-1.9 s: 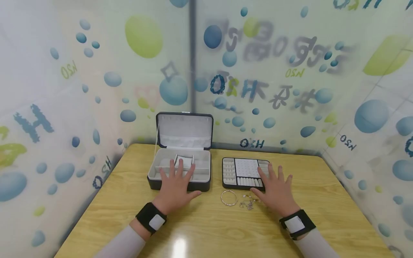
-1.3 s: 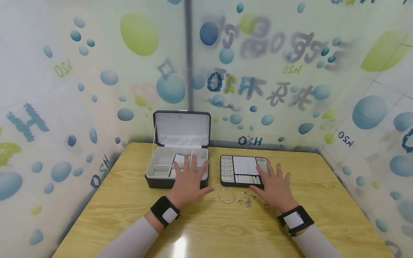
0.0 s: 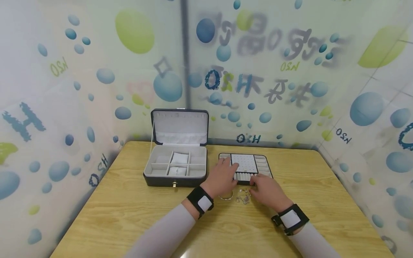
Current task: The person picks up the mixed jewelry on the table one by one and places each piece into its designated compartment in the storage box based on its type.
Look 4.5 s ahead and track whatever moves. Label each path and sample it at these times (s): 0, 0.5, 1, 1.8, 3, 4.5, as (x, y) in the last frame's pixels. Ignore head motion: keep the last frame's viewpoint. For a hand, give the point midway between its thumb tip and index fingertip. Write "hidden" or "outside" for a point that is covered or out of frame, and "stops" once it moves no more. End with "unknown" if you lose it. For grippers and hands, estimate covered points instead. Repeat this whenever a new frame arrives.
small pearl earring: hidden hidden (249, 194) (249, 193) (250, 187) (255, 166)
left hand: (234, 173) (227, 175) (226, 178) stops
right hand: (247, 189) (247, 194) (247, 196) (247, 196) (248, 186) (253, 165)

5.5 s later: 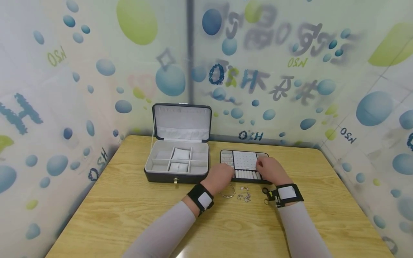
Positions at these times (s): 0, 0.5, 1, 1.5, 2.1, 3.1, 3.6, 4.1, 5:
right hand: (254, 167) (252, 168) (250, 167) (249, 167) (248, 167) (248, 165) (249, 168) (246, 176) (244, 187)

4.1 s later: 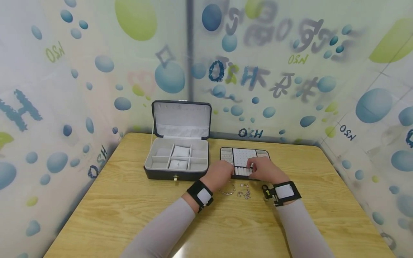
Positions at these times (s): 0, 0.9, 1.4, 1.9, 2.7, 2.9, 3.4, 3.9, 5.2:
small pearl earring: (244, 185) (244, 185) (244, 185) (244, 185) (244, 184) (244, 184) (243, 183) (243, 179) (252, 161)
right hand: (246, 173) (244, 184) (244, 185) (244, 182) (244, 182) (244, 183) (244, 183) (243, 181) (249, 163)

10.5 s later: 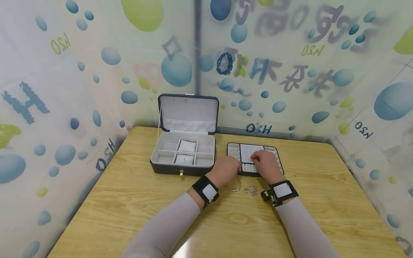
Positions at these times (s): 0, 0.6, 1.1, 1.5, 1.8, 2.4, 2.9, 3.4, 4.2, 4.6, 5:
right hand: (249, 158) (250, 158) (251, 157) (251, 157) (249, 158) (248, 158) (249, 158) (252, 156) (258, 152) (261, 156) (260, 163)

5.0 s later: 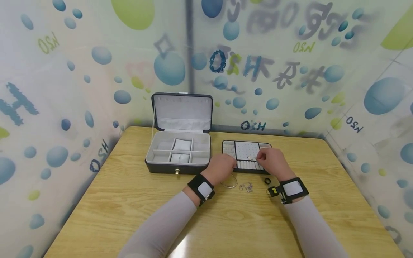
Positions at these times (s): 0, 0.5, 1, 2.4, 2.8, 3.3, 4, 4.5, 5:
black ring: (267, 181) (267, 181) (267, 181) (265, 179) (265, 179) (265, 176) (264, 166) (261, 165) (260, 166)
right hand: (255, 160) (256, 164) (262, 175) (262, 183) (264, 182) (261, 181) (258, 167) (256, 168) (254, 168)

